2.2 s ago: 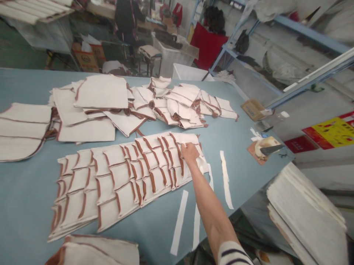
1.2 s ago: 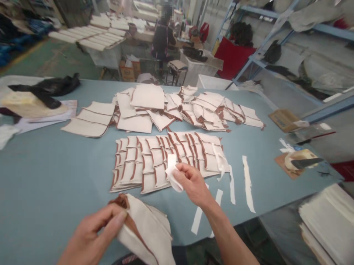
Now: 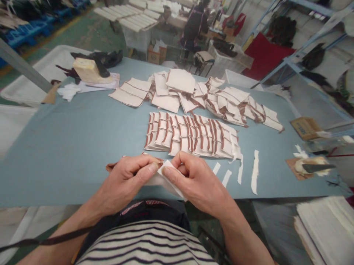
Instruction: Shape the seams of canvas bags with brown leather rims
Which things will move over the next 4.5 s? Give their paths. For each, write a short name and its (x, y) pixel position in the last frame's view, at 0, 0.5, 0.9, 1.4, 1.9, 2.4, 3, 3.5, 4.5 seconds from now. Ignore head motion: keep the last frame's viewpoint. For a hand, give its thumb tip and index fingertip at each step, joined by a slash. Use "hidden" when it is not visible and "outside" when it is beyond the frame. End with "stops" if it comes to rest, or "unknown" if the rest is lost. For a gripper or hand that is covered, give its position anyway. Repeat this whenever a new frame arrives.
canvas bag with brown leather rim: (155, 177) (169, 194) (166, 194) (154, 184) (160, 190) (159, 195) (164, 196) (157, 210) (156, 222)
white fabric strip: (171, 179) (177, 194) (174, 197) (168, 194) (170, 195) (166, 198) (177, 218) (170, 223) (169, 245)
left hand: (157, 164)/(158, 180) (161, 169)/(153, 188) (159, 177)/(155, 189) (158, 176)/(157, 184) (156, 175)/(154, 184) (156, 170)/(155, 180) (165, 177)/(165, 190) (157, 181)/(161, 187) (154, 198)/(163, 196)
right hand: (162, 168)/(173, 177) (161, 176)/(174, 182) (157, 179)/(171, 183) (162, 169)/(170, 181) (156, 173)/(168, 179) (162, 164)/(164, 178) (162, 185)/(165, 162) (163, 183)/(177, 188) (176, 206)/(172, 209)

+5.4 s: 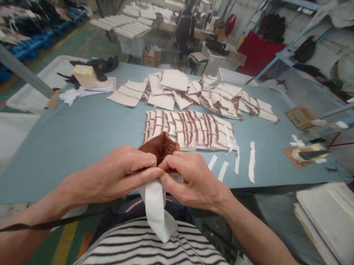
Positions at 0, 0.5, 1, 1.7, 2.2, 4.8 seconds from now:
canvas bag with brown leather rim: (160, 180) (169, 185) (145, 189) (160, 185) (150, 182) (159, 188)
white fabric strip: (155, 208) (174, 239) (108, 203) (122, 199) (113, 196) (124, 194)
left hand: (161, 172)/(137, 184) (192, 207)/(144, 213) (108, 149)/(105, 180) (164, 148)/(164, 155) (154, 150)/(142, 158) (160, 159)/(146, 167)
right hand: (161, 175)/(162, 181) (166, 166)/(171, 175) (177, 153)/(175, 160) (173, 146)/(179, 155) (164, 153)/(165, 154) (166, 160)/(164, 166)

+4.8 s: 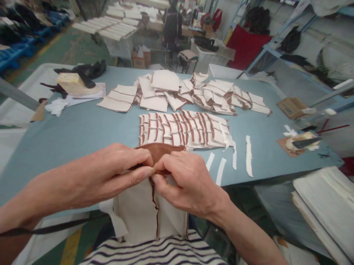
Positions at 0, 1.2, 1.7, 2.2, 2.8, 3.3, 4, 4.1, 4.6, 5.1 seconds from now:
canvas bag with brown leather rim: (152, 202) (149, 183) (152, 193) (155, 205) (163, 209) (160, 217) (155, 210) (155, 209) (148, 192) (154, 188)
white fabric strip: (113, 216) hidden hidden hidden hidden (130, 159) (108, 162) (108, 161) hidden hidden
left hand: (151, 171)/(138, 181) (129, 172)/(136, 162) (146, 162)/(143, 172) (141, 174)/(136, 186) (144, 186)/(159, 184) unknown
right hand: (158, 171)/(157, 177) (137, 166)/(153, 168) (153, 166)/(156, 170) (154, 178)/(160, 182) (157, 184)/(165, 185) (162, 188)/(161, 196) (144, 198)/(162, 190) (143, 198)/(161, 190) (152, 165)/(166, 167) (157, 161)/(171, 165)

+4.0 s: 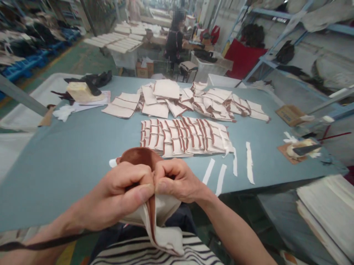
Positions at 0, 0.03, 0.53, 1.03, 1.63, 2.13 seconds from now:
canvas bag with brown leather rim: (155, 208) (154, 207) (148, 191) (154, 186) (160, 194) (157, 204)
left hand: (146, 184)/(130, 204) (146, 184)/(131, 204) (141, 186)/(116, 199) unknown
right hand: (145, 195)/(161, 190) (144, 195)/(160, 190) (153, 166)/(166, 169) (157, 163)/(170, 166) (161, 167)/(169, 168) (154, 186)/(165, 183)

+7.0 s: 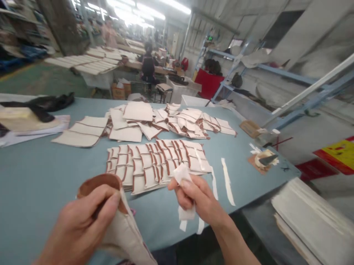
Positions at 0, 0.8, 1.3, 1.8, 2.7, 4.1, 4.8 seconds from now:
canvas bag with brown leather rim: (117, 225) outside outside outside outside outside outside
white fabric strip: (184, 190) outside outside outside outside outside outside
left hand: (119, 195)/(120, 216) outside outside outside outside (53, 260)/outside outside
right hand: (179, 180)/(165, 193) outside outside outside (64, 255)/outside (59, 246)/(77, 259) (73, 227)/(77, 235)

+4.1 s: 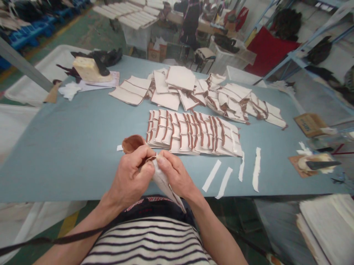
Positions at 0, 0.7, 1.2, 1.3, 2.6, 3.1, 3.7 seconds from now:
canvas bag with brown leather rim: (155, 173) (154, 194) (146, 215) (145, 216) (148, 247) (140, 255) (154, 240)
white fabric strip: (160, 174) (165, 182) (158, 207) (158, 208) (171, 253) (159, 259) outside
left hand: (152, 162)/(153, 169) (154, 167)/(154, 174) (136, 176)/(143, 184) (135, 176)/(143, 183) (151, 203)/(141, 219) (148, 234)/(137, 224) (169, 259)/outside
right hand: (155, 156)/(161, 169) (176, 144)/(170, 152) (150, 180)/(168, 182) (150, 181)/(167, 184) (164, 221)/(164, 227) (162, 214)/(150, 222) outside/(159, 256)

